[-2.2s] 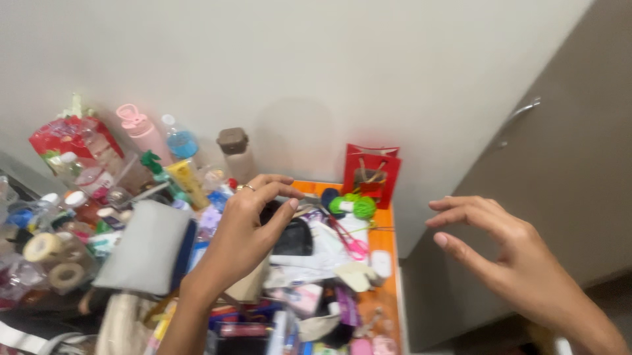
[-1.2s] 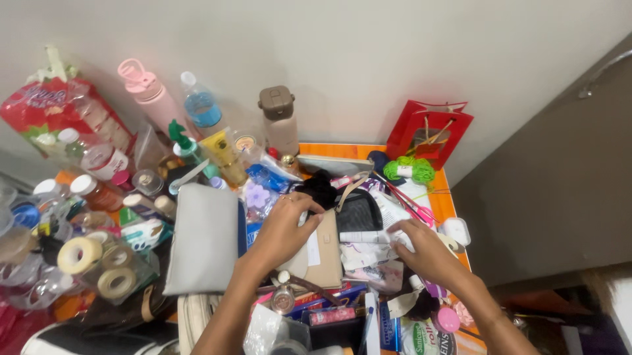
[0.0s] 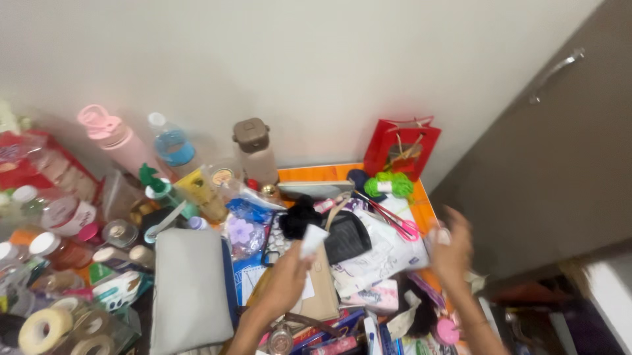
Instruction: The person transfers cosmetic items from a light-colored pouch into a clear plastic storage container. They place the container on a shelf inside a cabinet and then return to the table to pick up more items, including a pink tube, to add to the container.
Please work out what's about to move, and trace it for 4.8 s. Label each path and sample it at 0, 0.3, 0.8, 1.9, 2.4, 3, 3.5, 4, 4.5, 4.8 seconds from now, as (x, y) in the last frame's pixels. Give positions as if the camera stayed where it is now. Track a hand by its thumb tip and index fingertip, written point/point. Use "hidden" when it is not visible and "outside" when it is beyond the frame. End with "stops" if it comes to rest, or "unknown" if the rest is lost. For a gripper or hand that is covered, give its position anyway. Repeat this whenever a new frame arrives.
white cosmetic tube: (311, 244) (292, 237) (254, 229) (282, 245) (341, 238) (378, 203) (417, 207) (414, 208) (506, 213) outside
cotton swab box with blue label: (440, 237) (440, 237) (440, 237) (440, 237) (440, 237) (440, 237) (434, 248) (462, 239) (570, 244) outside
left hand: (306, 261)/(304, 259) (298, 244)/(294, 240) (262, 223)/(262, 248) (293, 245)/(288, 256) (350, 245)/(340, 239) (387, 213)/(382, 206) (420, 218)/(417, 212) (426, 223)/(424, 226) (533, 240)/(528, 232) outside
right hand: (433, 224)/(448, 216) (498, 275)/(540, 267) (366, 239)/(361, 233) (301, 345)/(308, 333) (426, 305)/(428, 298) (480, 255)/(482, 246) (431, 246)/(440, 238) (476, 236)/(460, 238) (552, 249)/(573, 221) outside

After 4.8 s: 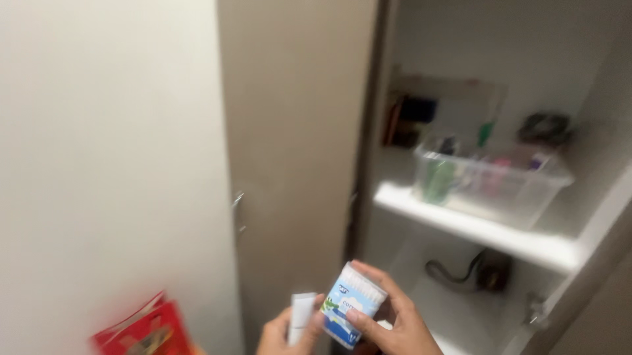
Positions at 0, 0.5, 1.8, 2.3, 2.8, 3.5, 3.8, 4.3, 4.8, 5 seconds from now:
white cosmetic tube: (301, 319) (404, 241) (427, 96) (413, 99) (443, 88) (483, 124) (484, 152) (497, 175) stops
cotton swab box with blue label: (352, 305) (484, 214) (453, 111) (444, 104) (487, 96) (516, 156) (521, 164) (525, 171) (512, 184) (514, 180)
left hand: (320, 315)/(319, 302) (400, 208)/(424, 219) (429, 65)/(441, 82) (413, 73)/(423, 87) (446, 64)/(450, 70) (489, 106)/(483, 106) (490, 133)/(483, 137) (495, 166)/(494, 156) (497, 157)/(500, 154) (500, 155)/(512, 148)
right hand: (350, 315)/(355, 264) (469, 221)/(485, 171) (450, 113)/(444, 99) (446, 105)/(437, 90) (486, 96)/(476, 78) (515, 155)/(507, 134) (514, 155)/(516, 136) (514, 165)/(521, 139) (524, 183)/(519, 162) (530, 171)/(524, 144)

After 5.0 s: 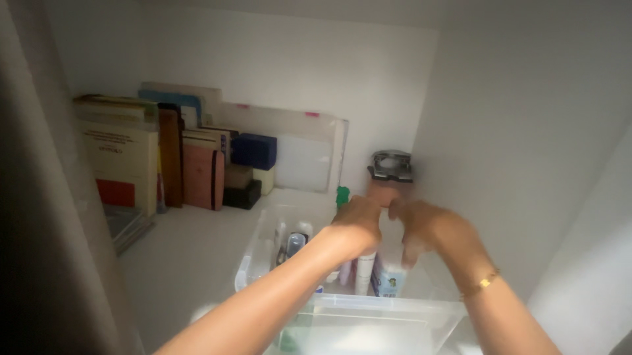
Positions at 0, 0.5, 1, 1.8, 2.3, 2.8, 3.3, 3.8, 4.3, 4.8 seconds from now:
cotton swab box with blue label: (390, 276) (386, 292) (386, 292) hidden hidden hidden hidden hidden hidden hidden
left hand: (366, 235)/(379, 220) (375, 242)/(379, 213) (308, 312)/(263, 314) unknown
right hand: (409, 267)/(393, 215) (383, 242)/(382, 194) (342, 227)/(340, 215) unknown

